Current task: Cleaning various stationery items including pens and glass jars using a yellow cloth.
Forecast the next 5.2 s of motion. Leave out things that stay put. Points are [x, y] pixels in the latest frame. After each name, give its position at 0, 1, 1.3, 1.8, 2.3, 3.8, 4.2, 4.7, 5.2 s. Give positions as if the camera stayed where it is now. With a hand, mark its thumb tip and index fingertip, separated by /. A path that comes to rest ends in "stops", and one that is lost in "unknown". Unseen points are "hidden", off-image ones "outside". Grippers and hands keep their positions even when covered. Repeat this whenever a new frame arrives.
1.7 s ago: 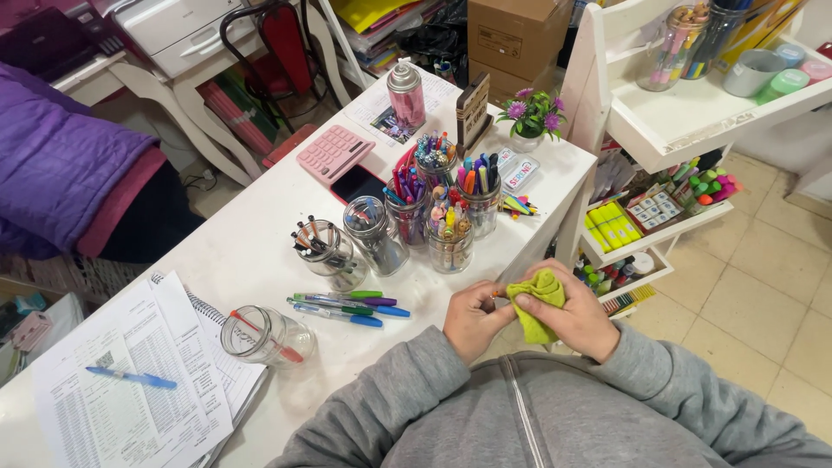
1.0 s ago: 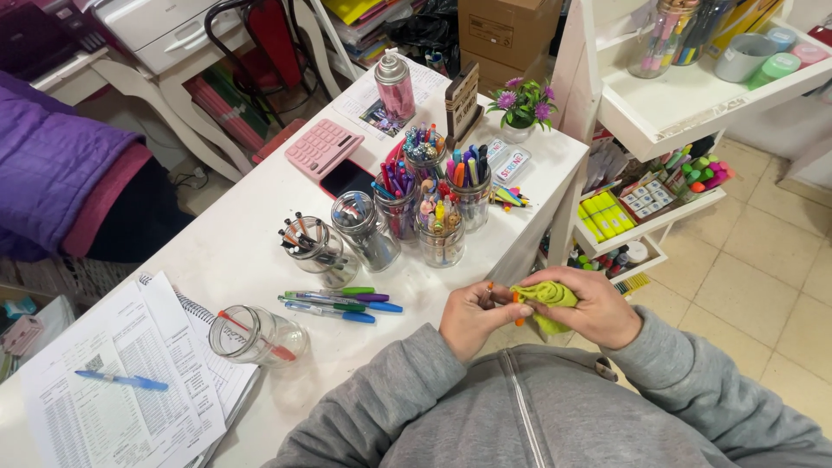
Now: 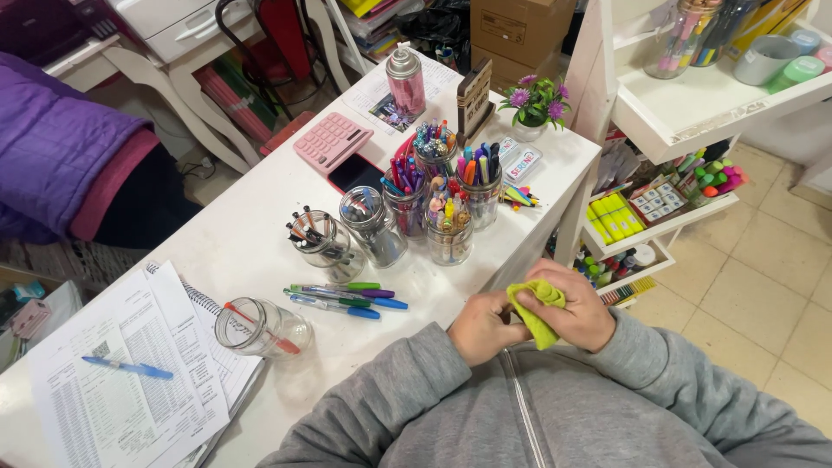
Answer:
yellow cloth: [536, 307] [552, 298] [571, 288] [557, 310] [554, 313] [541, 336] [525, 294] [436, 314] [369, 345]
orange-capped pen: [510, 312] [514, 287] [525, 278] [520, 306] [516, 298] [500, 289] [456, 304] [289, 313] [239, 324]
left hand: [533, 332]/[523, 322] [530, 300]/[518, 280] [525, 298]/[518, 286] [541, 318]/[531, 302] [509, 295]/[493, 332] [497, 290]/[483, 265] [439, 327]/[426, 310] [266, 335]/[256, 325] [206, 336]/[177, 327]
right hand: [518, 294]/[525, 303] [537, 285]/[535, 287] [548, 287]/[556, 261] [535, 306]/[537, 286] [539, 302]/[530, 286] [529, 323]/[532, 331] [511, 282]/[516, 277] [425, 297]/[425, 291] [360, 349]/[354, 330]

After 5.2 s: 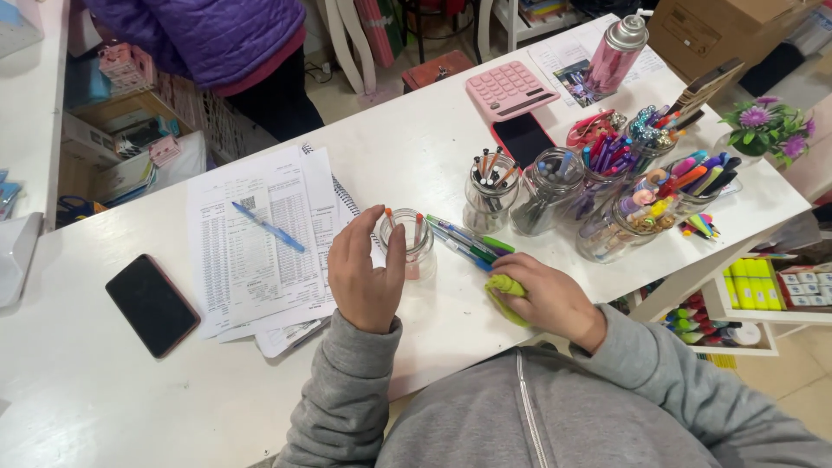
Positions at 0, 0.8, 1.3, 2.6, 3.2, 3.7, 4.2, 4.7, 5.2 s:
yellow cloth: [507, 294] [549, 305] [564, 308] [608, 297] [652, 293] [658, 296] [688, 292] [632, 313] [652, 322]
orange-capped pen: [393, 227] [411, 229] stops
blue-capped pen: [465, 254] [480, 288] [504, 296] [551, 284] [606, 283] [596, 289] [596, 288] [582, 302] [593, 304]
left hand: [398, 225]/[382, 207] [522, 296]/[522, 276] [530, 301]/[524, 289] [579, 292]/[583, 271] [628, 289]/[639, 268] [620, 293]/[639, 270] [627, 296]/[632, 279] [606, 312]/[641, 249] [627, 323]/[650, 270]
right hand: [498, 294]/[495, 274] [541, 309]/[533, 289] [550, 304]/[539, 289] [587, 288]/[592, 287] [643, 278]/[646, 279] [641, 286]/[637, 273] [681, 284]/[680, 261] [608, 310]/[639, 296] [643, 323]/[643, 308]

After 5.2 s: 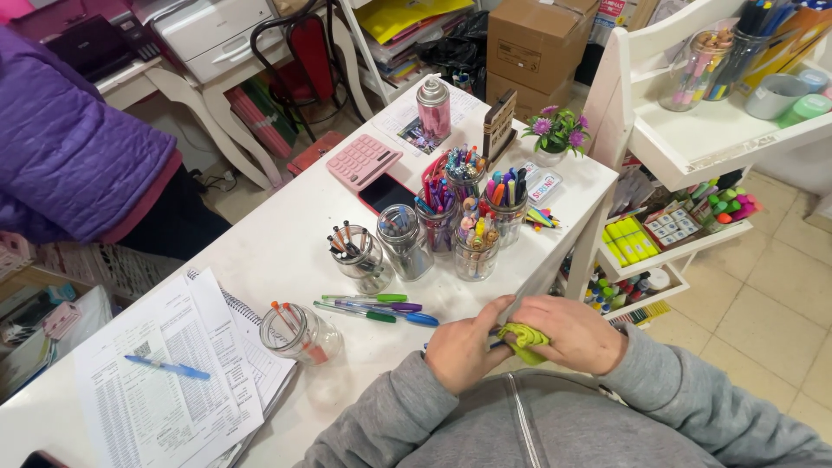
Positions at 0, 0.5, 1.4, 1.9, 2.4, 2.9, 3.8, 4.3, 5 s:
yellow cloth: [525, 341] [545, 317] [547, 311] [531, 325] [504, 343] [490, 371] [418, 337] [442, 351] [480, 338]
blue-capped pen: [489, 334] [498, 326] [502, 299] [491, 317] [458, 326] [439, 338] [283, 311] [297, 329] [297, 329]
blue-capped pen: [397, 313] [397, 313] [397, 313] [397, 313] [397, 313] [397, 313] [397, 313] [397, 309] [490, 296]
left hand: [508, 348]/[506, 294] [509, 337]/[507, 308] [505, 324]/[496, 297] [507, 334]/[501, 324] [453, 302]/[469, 336] [421, 318]/[425, 322] [286, 316]/[263, 307] [373, 334]/[371, 333] [485, 347]/[487, 349]
right hand: [519, 345]/[515, 330] [531, 311]/[543, 318] [533, 303]/[527, 281] [517, 322]/[502, 299] [485, 340]/[477, 296] [465, 365]/[488, 359] [407, 336]/[405, 321] [425, 341]/[427, 325] [452, 355]/[462, 295]

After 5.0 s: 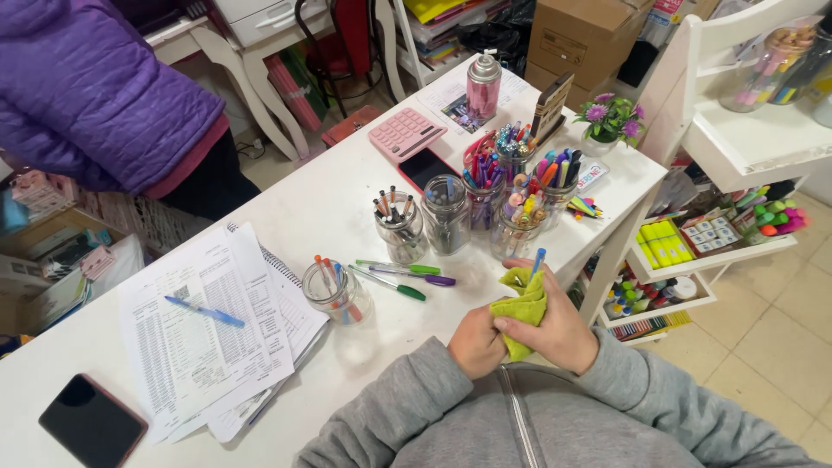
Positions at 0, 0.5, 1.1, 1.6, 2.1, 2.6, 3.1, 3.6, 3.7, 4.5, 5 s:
yellow cloth: [521, 309] [589, 277] [582, 297] [596, 288] [602, 288] [613, 285] [592, 305] [609, 288] [609, 290] [599, 294] [598, 295]
blue-capped pen: [534, 269] [537, 289] [544, 266] [576, 273] [573, 283] [573, 290] [586, 292] [565, 283] stops
left hand: [525, 319]/[525, 322] [542, 294]/[543, 280] [529, 252]/[533, 240] [568, 291]/[574, 292] [573, 298]/[577, 288] [581, 298]/[582, 293] [579, 294]/[587, 280] [571, 292]/[569, 272] [573, 296]/[578, 275] stops
right hand: [492, 322]/[506, 266] [570, 267]/[569, 260] [567, 288]/[580, 297] [583, 282]/[582, 277] [588, 281]/[587, 271] [597, 276]/[598, 269] [590, 272]/[579, 294] [619, 268]/[594, 257] [613, 279]/[597, 259] [582, 289]/[581, 273] [587, 288]/[586, 284]

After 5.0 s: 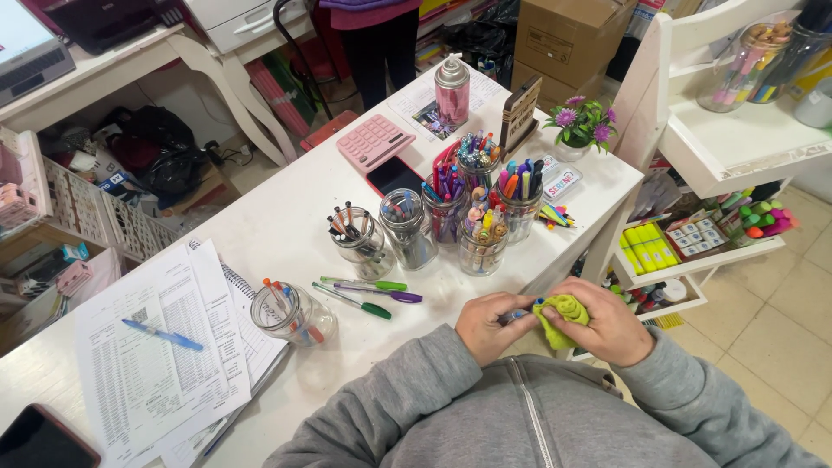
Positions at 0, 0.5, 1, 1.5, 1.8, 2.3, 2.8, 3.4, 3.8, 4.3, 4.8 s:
yellow cloth: [562, 317] [557, 315] [566, 299] [538, 330] [543, 335] [546, 335] [578, 294] [550, 315] [568, 312] [557, 319] [557, 326]
blue-capped pen: [521, 312] [525, 310] [522, 305] [518, 329] [516, 324] [518, 323] [520, 301] [520, 310] [523, 300] [520, 303] [507, 331]
left hand: [538, 316]/[535, 299] [537, 312]/[533, 295] [538, 310]/[532, 293] [543, 339]/[537, 271] [541, 339]/[539, 281] [541, 337]/[542, 284] [534, 308]/[532, 287] [537, 307]/[538, 291] [530, 299]/[531, 279] [543, 327]/[534, 291] [535, 338]/[512, 341]
right hand: [550, 310]/[550, 305] [558, 292]/[553, 294] [552, 288]/[558, 278] [522, 323]/[526, 312] [524, 331]/[523, 316] [527, 334]/[525, 317] [579, 265]/[567, 260] [547, 293]/[533, 290] [543, 305]/[554, 288] [543, 310]/[540, 293] [542, 316]/[533, 300]

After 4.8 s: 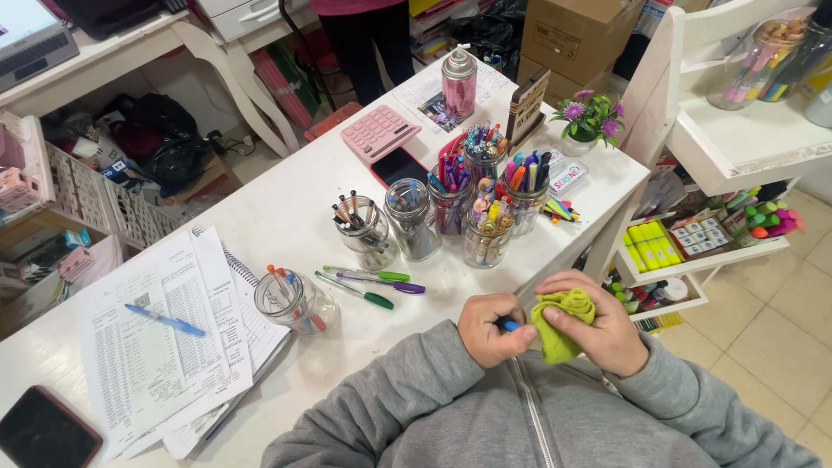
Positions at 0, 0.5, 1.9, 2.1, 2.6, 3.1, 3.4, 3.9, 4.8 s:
yellow cloth: [562, 321] [549, 326] [395, 325] [389, 322] [451, 304] [447, 306] [457, 311] [526, 334] [544, 298]
blue-capped pen: [511, 325] [519, 287] [286, 279] [293, 297] hidden hidden hidden hidden hidden
clear glass jar with a few pens: [296, 302] [296, 302] [296, 302] [294, 306] [361, 285] [384, 280] [371, 290] stops
dark green-capped pen: [356, 290] [356, 290] [356, 290] [356, 290] [356, 290] [356, 290] [429, 291] [471, 323] [471, 309]
left hand: [540, 332]/[516, 335] [520, 294]/[526, 276] [285, 297]/[269, 288] [300, 297]/[265, 285] [390, 294]/[332, 248] [412, 294]/[366, 232] [423, 311]/[410, 304] [464, 334]/[469, 309] [459, 319]/[470, 304]
right hand: [547, 310]/[538, 294] [533, 317]/[526, 293] [381, 324]/[380, 299] [372, 324]/[376, 288] [455, 306]/[459, 287] [447, 307]/[449, 285] [457, 316]/[469, 297] [514, 335]/[514, 313] [553, 277]/[545, 268]

